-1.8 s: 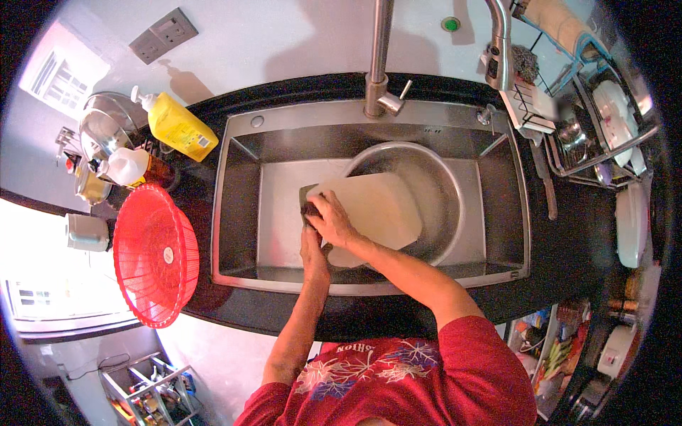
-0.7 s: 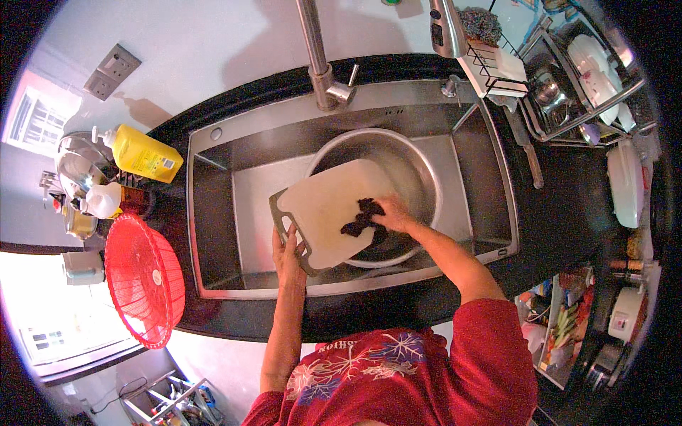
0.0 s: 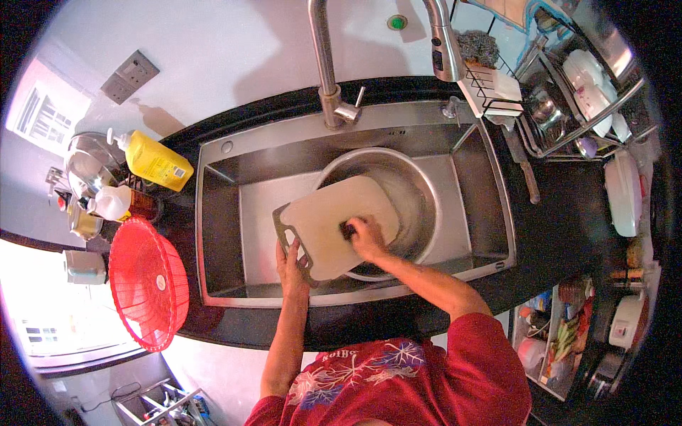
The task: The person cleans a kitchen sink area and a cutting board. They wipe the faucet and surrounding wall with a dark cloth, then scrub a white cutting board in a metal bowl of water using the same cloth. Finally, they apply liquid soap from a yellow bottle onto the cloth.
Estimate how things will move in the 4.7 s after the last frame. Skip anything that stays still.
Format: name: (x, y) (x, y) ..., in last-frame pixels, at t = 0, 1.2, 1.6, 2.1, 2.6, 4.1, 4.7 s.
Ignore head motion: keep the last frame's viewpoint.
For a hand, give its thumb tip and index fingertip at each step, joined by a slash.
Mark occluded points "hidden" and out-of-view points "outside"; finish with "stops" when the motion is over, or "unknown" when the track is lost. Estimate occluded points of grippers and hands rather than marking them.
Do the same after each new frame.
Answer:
dark cloth: (347, 229) (390, 208) (405, 200) (363, 217) (301, 223) (310, 268) (398, 215)
right hand: (354, 235)/(350, 223) (407, 212)/(410, 209) (415, 187)/(418, 188) (349, 233)/(351, 224) (307, 219)/(300, 211) (323, 277)/(314, 272) (399, 219)/(398, 208)

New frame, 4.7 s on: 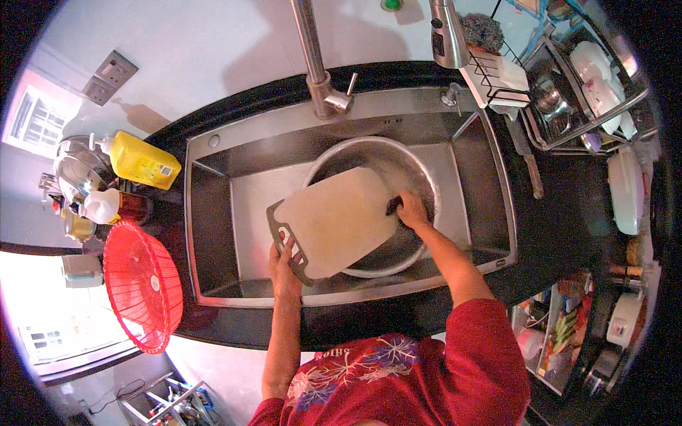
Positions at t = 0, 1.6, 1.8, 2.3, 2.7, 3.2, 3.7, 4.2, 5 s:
white cutting board with grey handle: (332, 223) (333, 216) (349, 203) (325, 253) (307, 248) (314, 234) (318, 230) (317, 226) (329, 226)
dark cloth: (394, 206) (390, 222) (409, 218) (390, 211) (324, 224) (361, 211) (286, 196) (357, 185) (272, 208)
left hand: (290, 241)/(283, 232) (295, 233)/(288, 212) (300, 226)/(302, 209) (278, 248)/(281, 238) (250, 241)/(240, 226) (268, 225)/(264, 213) (272, 228)/(263, 212) (282, 224)/(266, 203) (273, 227)/(276, 213)
right hand: (395, 209)/(394, 198) (395, 218)/(397, 218) (412, 212)/(413, 209) (385, 206)/(383, 198) (340, 239)/(329, 224) (368, 209)/(366, 197) (277, 214)/(284, 207) (364, 200)/(366, 196) (278, 227)/(274, 206)

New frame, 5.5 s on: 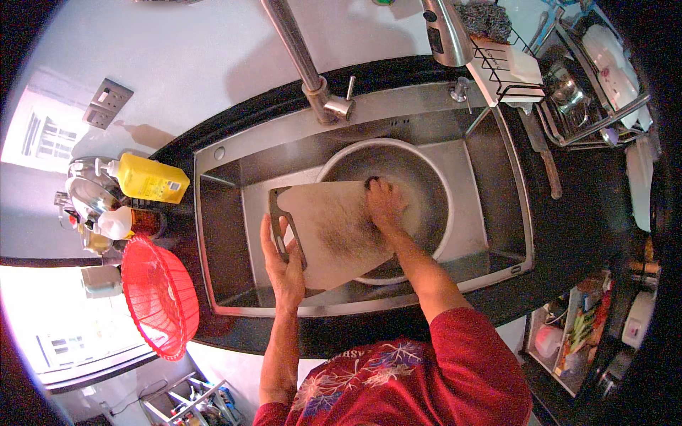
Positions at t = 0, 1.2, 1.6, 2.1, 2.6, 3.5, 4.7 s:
white cutting board with grey handle: (332, 233) (334, 232) (334, 230) (339, 223) (344, 221) (340, 224) (347, 208)
dark cloth: (372, 185) (323, 204) (394, 202) (299, 252) (291, 179) (373, 202) (402, 227)
left hand: (296, 245)/(274, 217) (303, 244)/(285, 222) (302, 241)/(278, 217) (261, 237)/(289, 212) (301, 229)/(290, 206) (296, 242)/(275, 221) (302, 234)/(291, 229)
right hand: (370, 195)/(375, 187) (326, 217)/(321, 201) (393, 213)/(390, 197) (315, 274)/(302, 251) (299, 190)/(295, 169) (388, 205)/(388, 191) (409, 237)/(414, 232)

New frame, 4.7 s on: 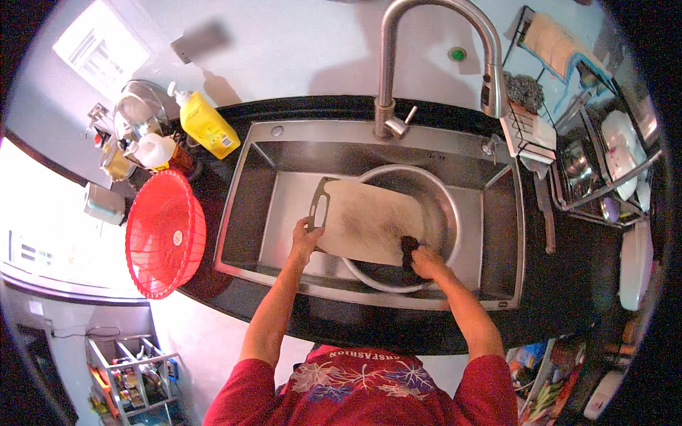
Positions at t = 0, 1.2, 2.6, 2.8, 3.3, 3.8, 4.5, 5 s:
white cutting board with grey handle: (367, 220) (263, 244) (273, 245) (275, 243) (276, 240) stops
dark cloth: (409, 251) (409, 255) (398, 252) (394, 251) (395, 250) (383, 255) (390, 241) (374, 249)
left hand: (322, 227)/(313, 221) (240, 259)/(238, 258) (252, 281)/(246, 296) (254, 281)/(239, 293) (254, 279)/(246, 274) (356, 242)/(355, 242) (383, 226)/(392, 229) (371, 232)/(385, 238)
right hand: (413, 261)/(418, 258) (414, 264)/(418, 258) (410, 243)/(415, 234) (407, 242)/(410, 232) (412, 248)/(415, 240) (391, 240)/(388, 234) (393, 207)/(396, 209) (375, 236)/(378, 238)

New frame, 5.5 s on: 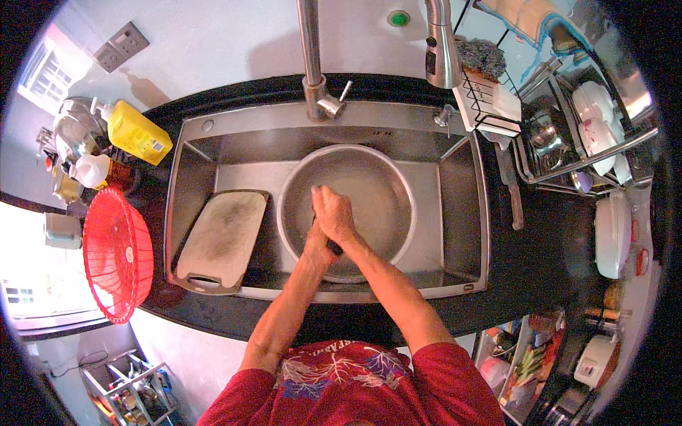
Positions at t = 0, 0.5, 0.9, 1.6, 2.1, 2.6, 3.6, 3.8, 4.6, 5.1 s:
dark cloth: (332, 242) (347, 226) (328, 221) (330, 235) (345, 226) (317, 229) (348, 232) (348, 232) (364, 231) (357, 247)
left hand: (332, 213)/(339, 208) (324, 211)/(333, 212) (310, 217)/(322, 225) (329, 218)/(341, 219) (313, 215)/(322, 220) (311, 213)/(326, 215) (363, 236)/(364, 216) (367, 247)/(371, 233) (363, 244)/(357, 238) (374, 254)/(380, 249)
right hand: (315, 194)/(319, 202) (357, 210)/(360, 209) (334, 223)/(338, 217) (309, 201)/(319, 212) (361, 206)/(367, 202) (301, 247)/(304, 240) (341, 215)/(336, 205) (336, 206)/(336, 207) (357, 197)/(359, 215) (361, 193)/(368, 218)

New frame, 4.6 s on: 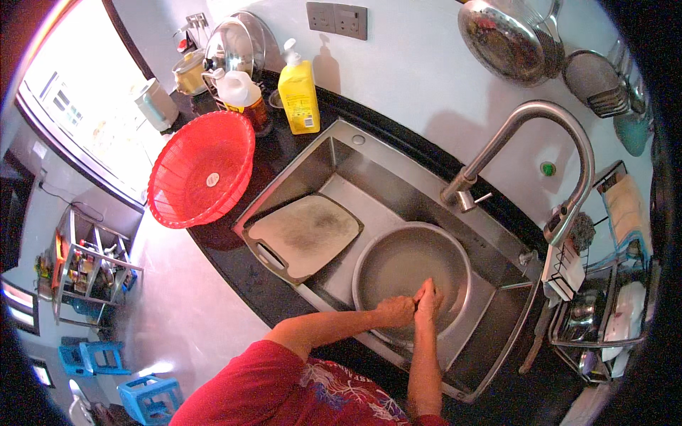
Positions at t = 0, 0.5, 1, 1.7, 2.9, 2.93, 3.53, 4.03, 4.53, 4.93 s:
white cutting board with grey handle: (304, 236) (304, 236) (304, 236) (304, 236) (304, 236) (304, 236) (317, 231) (316, 281) (315, 287) (313, 288)
dark cloth: (416, 305) (419, 314) (435, 308) (426, 311) (312, 261) (317, 257) (315, 259) (318, 300) (331, 287) (335, 242)
left hand: (407, 314)/(404, 306) (426, 327)/(429, 326) (434, 320)/(426, 312) (425, 313)/(426, 297) (252, 250)/(249, 242) (248, 246)/(249, 242) (269, 243)/(274, 235) (255, 268)/(262, 265) (254, 281)/(258, 278) (256, 283)/(261, 281)
right hand: (430, 276)/(422, 291) (452, 279)/(444, 299) (459, 270)/(449, 298) (443, 289)/(435, 293) (320, 256)/(331, 254) (325, 254)/(335, 253) (322, 259)/(333, 255) (308, 306)/(317, 305) (319, 292)/(330, 280) (333, 245)/(336, 241)

